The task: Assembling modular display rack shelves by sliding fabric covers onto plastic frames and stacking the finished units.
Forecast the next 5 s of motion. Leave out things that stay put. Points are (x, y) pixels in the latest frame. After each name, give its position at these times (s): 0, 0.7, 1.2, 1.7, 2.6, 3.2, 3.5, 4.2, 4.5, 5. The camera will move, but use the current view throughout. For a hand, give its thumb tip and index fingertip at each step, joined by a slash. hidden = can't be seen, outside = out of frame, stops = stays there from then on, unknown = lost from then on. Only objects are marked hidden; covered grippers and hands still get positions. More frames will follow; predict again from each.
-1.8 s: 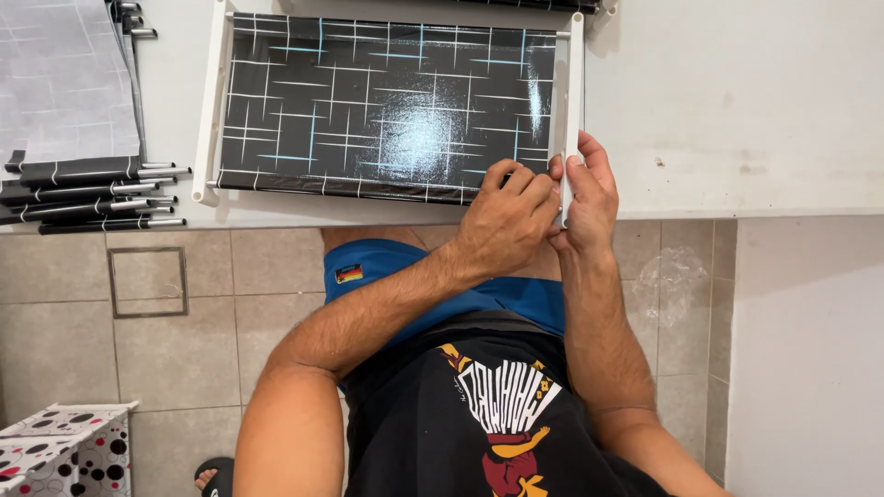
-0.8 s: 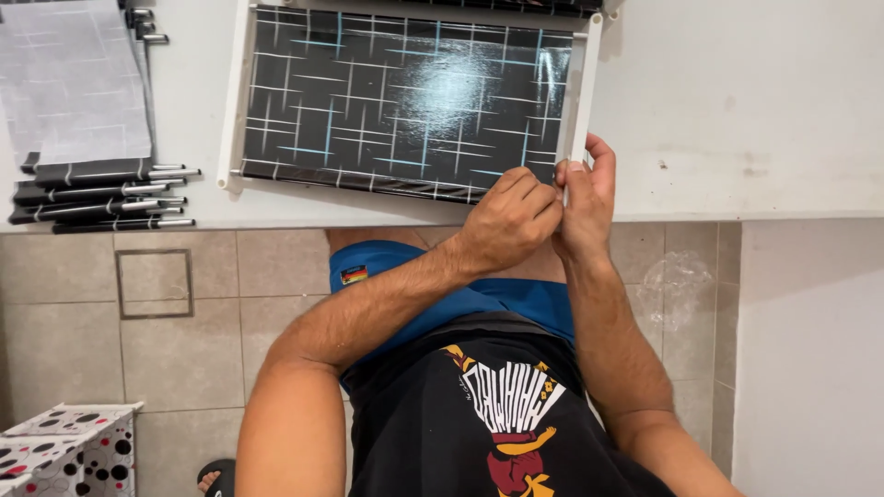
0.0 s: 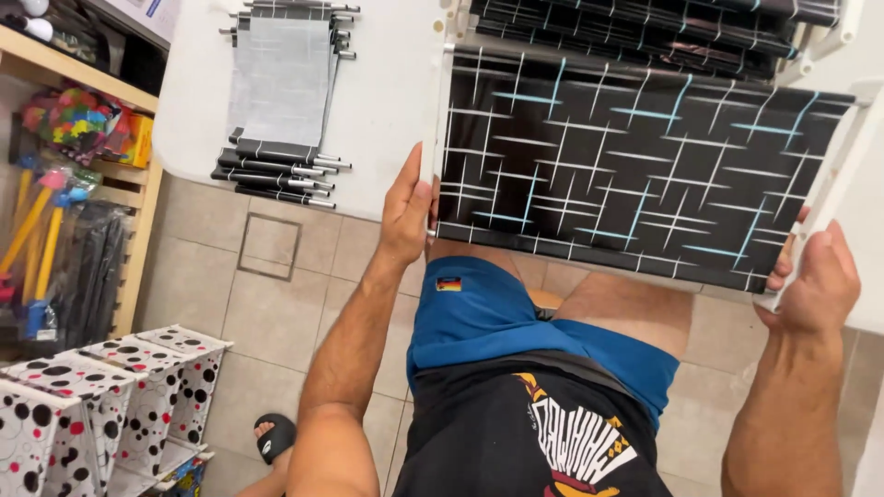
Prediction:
black patterned shelf with white end bars: (635, 173) (643, 172) (629, 211) (628, 222) (622, 145) (646, 117) (654, 111) (643, 176) (638, 130) (601, 178)
left hand: (425, 183)/(419, 143) (429, 178)/(432, 137) (352, 107)/(373, 14) (326, 83)/(364, 101) (430, 152)/(438, 174) (417, 126)/(420, 168) (422, 125)/(426, 163) (456, 204)/(469, 190) (446, 163)/(460, 157) (421, 163)/(424, 166)
right hand: (817, 230)/(796, 215) (844, 252)/(827, 231) outside outside (793, 217)/(761, 236) (878, 206)/(823, 227) (881, 201)/(826, 224) (805, 270)/(816, 248) (799, 214)/(809, 206) (798, 208)/(784, 209)

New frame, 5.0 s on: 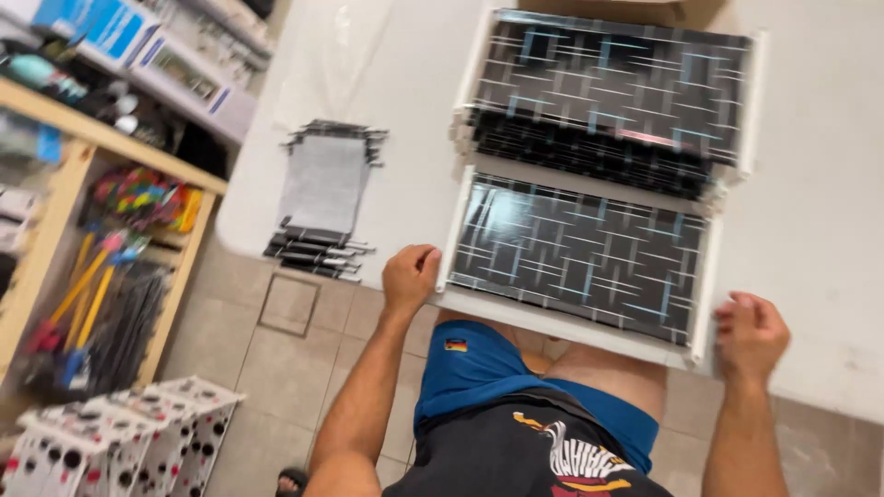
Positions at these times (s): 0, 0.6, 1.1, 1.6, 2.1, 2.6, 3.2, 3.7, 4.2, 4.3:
black patterned shelf with white end bars: (577, 258) (577, 258) (577, 258) (577, 258) (574, 237) (568, 203) stops
stack of black patterned shelves: (610, 97) (610, 97) (629, 94) (805, 171) outside (812, 251) stops
left hand: (434, 253)/(437, 254) (424, 243)/(428, 241) (488, 98)/(484, 94) (579, 203)/(570, 162) (553, 250)/(544, 207) (635, 271)/(669, 244) (777, 442)/(854, 447) (804, 450)/(834, 439) (728, 392)/(732, 371) (648, 334)/(650, 314)
right hand: (742, 296)/(732, 296) (752, 285)/(740, 287) (744, 170)/(739, 161) outside outside (754, 349)/(749, 356) (670, 307)/(672, 311) (668, 306)/(671, 310) (692, 306)/(692, 306) (721, 294)/(742, 286)

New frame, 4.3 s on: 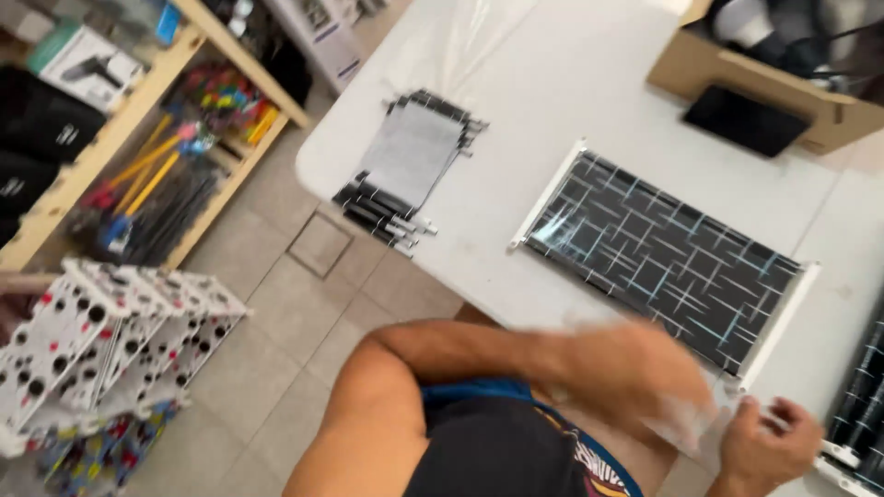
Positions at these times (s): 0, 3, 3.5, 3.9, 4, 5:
narrow fabric panel with two metal rods: (412, 156) (412, 156) (417, 147) (415, 149) (418, 141) (562, 373)
left hand: (680, 415)/(688, 397) (333, 290)/(312, 312) (406, 213)/(411, 201) (391, 202)/(412, 207) (401, 182)/(409, 179) (492, 335)/(494, 276)

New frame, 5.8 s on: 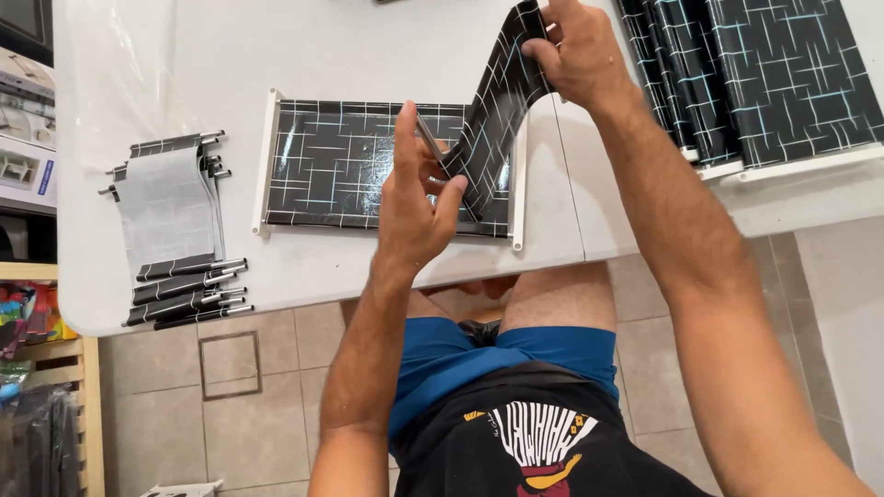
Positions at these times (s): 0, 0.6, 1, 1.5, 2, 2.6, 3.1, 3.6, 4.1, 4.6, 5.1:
black patterned shelf with white end bars: (389, 166) (389, 166) (389, 166) (389, 166) (389, 166) (384, 165) (411, 147) stops
narrow fabric panel with two metal rods: (497, 113) (494, 115) (499, 116) (498, 123) (518, 133) (560, 133) (558, 95) (566, 90) (567, 91) (569, 92) (562, 82)
left hand: (461, 178)/(403, 109) (470, 183)/(439, 133) (482, 180)/(454, 130) (479, 186)/(449, 141) (498, 213)/(485, 169) (513, 258)/(522, 222) (564, 185)/(562, 155) stops
right hand: (526, 42)/(534, 15) (520, 44)/(524, 18) (526, 40)/(532, 23) (524, 48)/(533, 23) (551, 107)/(572, 61) (586, 195)/(603, 175) (584, 141)/(590, 120) (582, 147)/(615, 120) (588, 144)/(617, 119) (585, 140)/(606, 124) (589, 139)/(607, 136)

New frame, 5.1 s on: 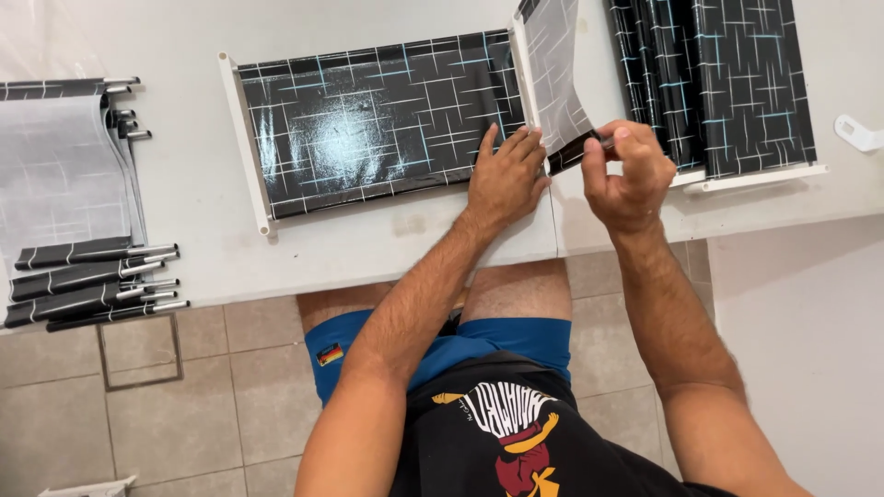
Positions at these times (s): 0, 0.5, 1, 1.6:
black patterned shelf with white end bars: (385, 124) (384, 120) (398, 143) (425, 137)
narrow fabric panel with two metal rods: (555, 72) (551, 66) (573, 76) (573, 76)
left hand: (551, 181)/(545, 150) (548, 181)/(542, 149) (463, 233)/(452, 218) (135, 258)/(131, 231)
right hand: (589, 141)/(609, 141) (585, 146)/(614, 127) (550, 238)/(561, 225) (443, 227)/(431, 185)

